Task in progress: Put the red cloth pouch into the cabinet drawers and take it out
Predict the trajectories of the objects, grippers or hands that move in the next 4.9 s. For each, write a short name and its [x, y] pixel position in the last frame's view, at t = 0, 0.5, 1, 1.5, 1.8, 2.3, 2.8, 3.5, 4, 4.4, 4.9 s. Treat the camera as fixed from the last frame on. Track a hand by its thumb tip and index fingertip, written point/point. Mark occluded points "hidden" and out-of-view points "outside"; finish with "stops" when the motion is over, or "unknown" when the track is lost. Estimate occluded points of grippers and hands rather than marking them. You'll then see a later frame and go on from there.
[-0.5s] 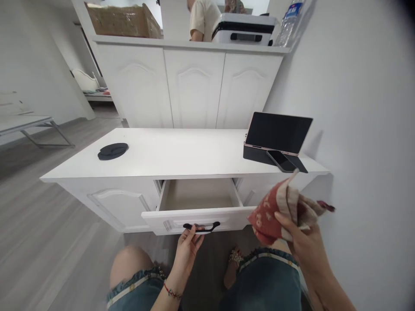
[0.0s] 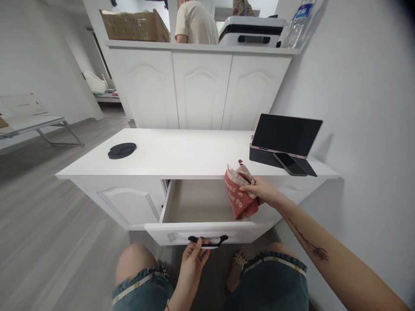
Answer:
red patterned cloth pouch: [241, 192] [208, 221] [205, 221] [187, 216] [185, 215] [188, 191] [205, 189] [216, 191] [218, 196] [220, 214] [209, 223]
white top drawer with black handle: [207, 229] [207, 240] stops
left hand: [201, 239]/[199, 244] [200, 251]/[200, 254] [201, 255]/[200, 259] [200, 254]/[200, 260] [201, 254]/[201, 259] [201, 254]/[202, 258] [201, 254]/[201, 259] [201, 254]/[201, 259] [201, 254]/[201, 259] [202, 254]/[199, 263] [201, 254]/[201, 257]
right hand: [240, 188]/[235, 179] [217, 232]/[207, 227] [222, 242]/[204, 230] [201, 229]/[186, 223] [194, 222]/[184, 218] [191, 196]/[187, 193] [211, 192]/[205, 189] [222, 202]/[215, 192] [222, 202]/[218, 202] [228, 225]/[226, 225] [218, 240]/[219, 241]

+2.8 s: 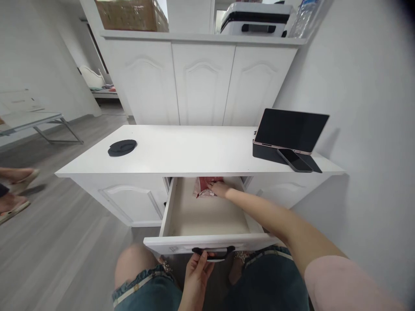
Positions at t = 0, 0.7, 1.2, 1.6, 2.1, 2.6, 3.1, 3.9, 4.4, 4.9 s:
red patterned cloth pouch: [207, 186] [218, 187] [220, 193] [223, 211] [212, 220] [207, 205] [203, 192] [177, 188] [160, 218] [159, 225]
white top drawer with black handle: [211, 240] [212, 240] [211, 240] [212, 240] [211, 240] [211, 239] [211, 240] [212, 235] [212, 233] [211, 229]
left hand: [205, 251]/[205, 256] [205, 251]/[205, 256] [206, 251]/[205, 257] [207, 252]/[203, 260] [205, 252]/[206, 254] [205, 252]/[205, 258] [205, 252]/[205, 256] [205, 245]/[205, 253] [205, 244]/[205, 253] [205, 239]/[205, 246]
right hand: [213, 189]/[207, 186] [224, 199]/[217, 189] [225, 199]/[221, 199] [231, 222]/[229, 222] [221, 237]/[222, 237] unknown

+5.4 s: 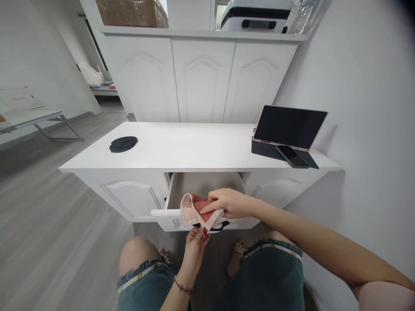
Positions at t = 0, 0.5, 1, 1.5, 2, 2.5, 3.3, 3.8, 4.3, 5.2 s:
red patterned cloth pouch: [200, 212] [231, 204] [251, 203] [246, 221] [244, 222] [222, 218] [181, 224] [196, 229] [231, 228] [242, 217]
white top drawer with black handle: [210, 216] [208, 210] [209, 209] stops
left hand: [204, 226]/[202, 230] [203, 219]/[202, 226] [203, 218]/[203, 221] [204, 218]/[203, 221] [204, 218]/[202, 221] [199, 223]/[200, 220] [200, 231]/[205, 229] [190, 242]/[189, 246] [203, 225]/[204, 228] [207, 216]/[206, 219]
right hand: [216, 212]/[202, 213] [246, 210]/[231, 208] [257, 223]/[243, 213] [244, 231]/[237, 217] [231, 229]/[235, 217] [218, 228]/[210, 215] [178, 239]/[178, 223] [196, 238]/[192, 235] [231, 235]/[223, 227] unknown

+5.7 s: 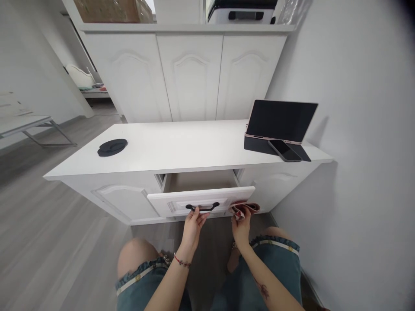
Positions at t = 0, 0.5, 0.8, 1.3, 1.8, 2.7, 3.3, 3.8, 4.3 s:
red patterned cloth pouch: [243, 208] [234, 202] [224, 211] [216, 247] [218, 251] [222, 261] [233, 248] [229, 212] [216, 204]
white top drawer with black handle: [202, 199] [201, 188] [201, 183] stops
white middle drawer with black handle: hidden [205, 202] [205, 202] [205, 202] [205, 202] [204, 199] [202, 212] [200, 229] [200, 241]
left hand: [200, 207]/[198, 210] [199, 195]/[198, 199] [198, 188]/[197, 193] [198, 183]/[197, 187] [198, 192]/[195, 194] [199, 204]/[195, 206] [199, 220]/[196, 223] [200, 237]/[196, 241] [201, 253]/[195, 257]
right hand: [235, 215]/[241, 206] [227, 211]/[232, 200] [223, 215]/[227, 201] [216, 243]/[215, 233] unknown

